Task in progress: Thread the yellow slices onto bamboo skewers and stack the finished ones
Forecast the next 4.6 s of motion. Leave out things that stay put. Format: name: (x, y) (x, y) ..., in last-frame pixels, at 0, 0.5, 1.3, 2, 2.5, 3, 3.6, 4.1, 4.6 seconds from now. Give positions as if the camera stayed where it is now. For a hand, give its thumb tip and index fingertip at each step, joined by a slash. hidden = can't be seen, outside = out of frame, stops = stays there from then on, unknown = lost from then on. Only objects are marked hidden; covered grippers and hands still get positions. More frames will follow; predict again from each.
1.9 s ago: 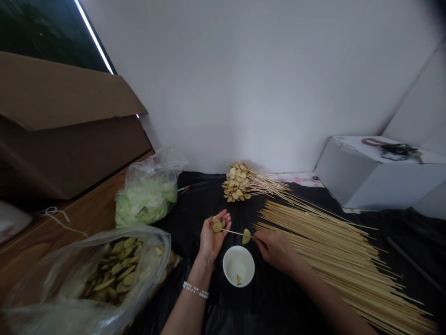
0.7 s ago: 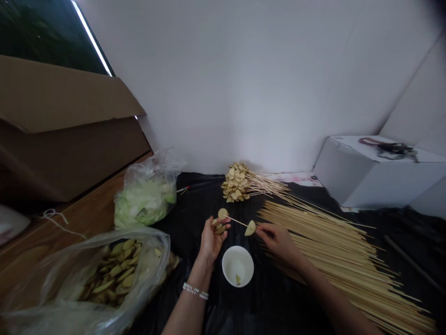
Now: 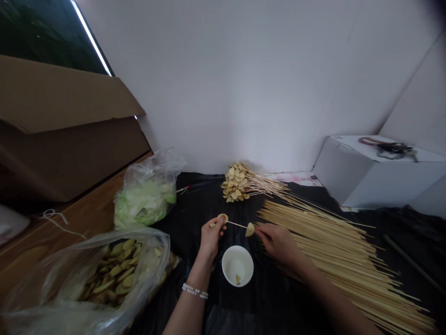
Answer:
left hand: (225, 217)/(226, 220) (219, 217)/(218, 216) (217, 216)/(216, 213) (218, 217)/(218, 215) (221, 216)/(220, 216) (224, 217)/(223, 217) (219, 215)/(220, 217) (221, 216)/(222, 218) (222, 216)/(224, 219)

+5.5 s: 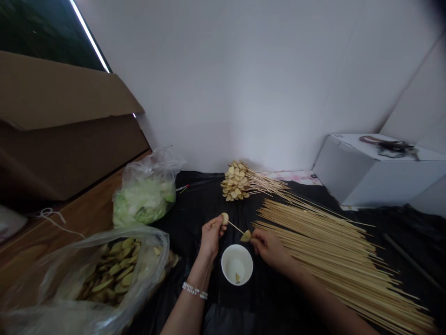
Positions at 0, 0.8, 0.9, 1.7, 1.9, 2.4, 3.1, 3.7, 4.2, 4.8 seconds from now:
left hand: (224, 216)/(227, 220) (216, 213)/(217, 215) (217, 214)/(218, 216) (220, 215)/(222, 217) (221, 215)/(222, 218) (222, 215)/(224, 218) (222, 215)/(225, 217) (224, 215)/(227, 219) (220, 214)/(223, 213) (221, 214)/(224, 213)

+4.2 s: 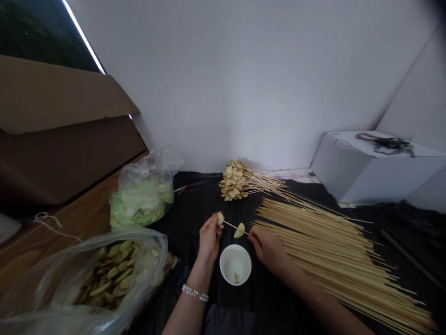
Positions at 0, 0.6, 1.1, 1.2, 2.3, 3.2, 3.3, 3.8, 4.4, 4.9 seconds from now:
bamboo skewer with yellow slices: (240, 230) (241, 231) (242, 230) (242, 230) (243, 233) (241, 229) (241, 228) (248, 225) (247, 225) (244, 231)
round yellow slice: (220, 218) (222, 219) (222, 219) (223, 219) (226, 220) (236, 224) (236, 224) (242, 221) (241, 223) (238, 228)
half-moon yellow slice: hidden hidden hidden hidden hidden hidden hidden (222, 224) (224, 219) (218, 213)
left hand: (218, 214)/(221, 213) (220, 214)/(222, 213) (221, 215)/(225, 215) (221, 215)/(225, 215) (225, 215)/(228, 215) (237, 219)/(239, 224) (235, 218)/(238, 223) (223, 230)/(224, 208) (221, 217)/(220, 214) (216, 217)/(216, 213)

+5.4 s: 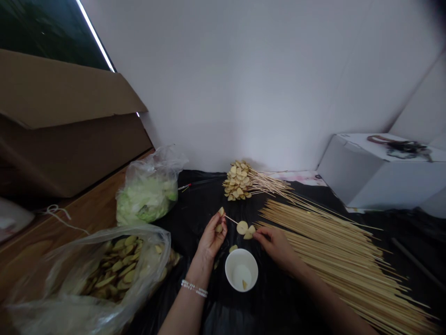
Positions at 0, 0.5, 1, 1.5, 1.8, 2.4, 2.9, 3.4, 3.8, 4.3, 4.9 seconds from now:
half-moon yellow slice: (222, 212) (221, 212) (223, 213) (224, 213) (224, 214) (222, 214) (224, 214) (225, 214) (232, 219) stops
left hand: (220, 215)/(220, 212) (220, 216)/(219, 212) (222, 216)/(222, 214) (225, 216)/(224, 216) (225, 214)/(224, 215) (224, 215)/(222, 215) (226, 217)/(225, 216) (228, 217)/(228, 216) (235, 221)/(234, 222) (222, 230)/(221, 209) (218, 217)/(223, 211)

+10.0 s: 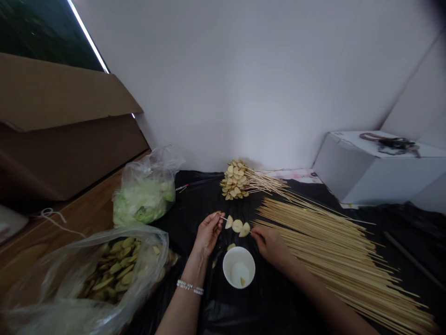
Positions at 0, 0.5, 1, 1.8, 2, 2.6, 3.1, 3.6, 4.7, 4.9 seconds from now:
bamboo skewer with yellow slices: (244, 229) (243, 230) (242, 232) (240, 234) (240, 235) stops
round yellow slice: (238, 226) (236, 227) (235, 228) (233, 231) (233, 232) stops
half-moon yellow slice: (229, 221) (228, 223) (227, 225) (226, 228) (225, 229) stops
small yellow slice: (221, 215) (219, 217) (216, 218) (214, 221) stops
left hand: (220, 216)/(219, 213) (217, 214)/(221, 214) (219, 231)/(219, 210) stops
right hand: (253, 234)/(250, 239) (252, 235)/(249, 241) (251, 236)/(249, 242) (249, 237)/(249, 244) (248, 239)/(249, 246) (248, 241)/(248, 248) stops

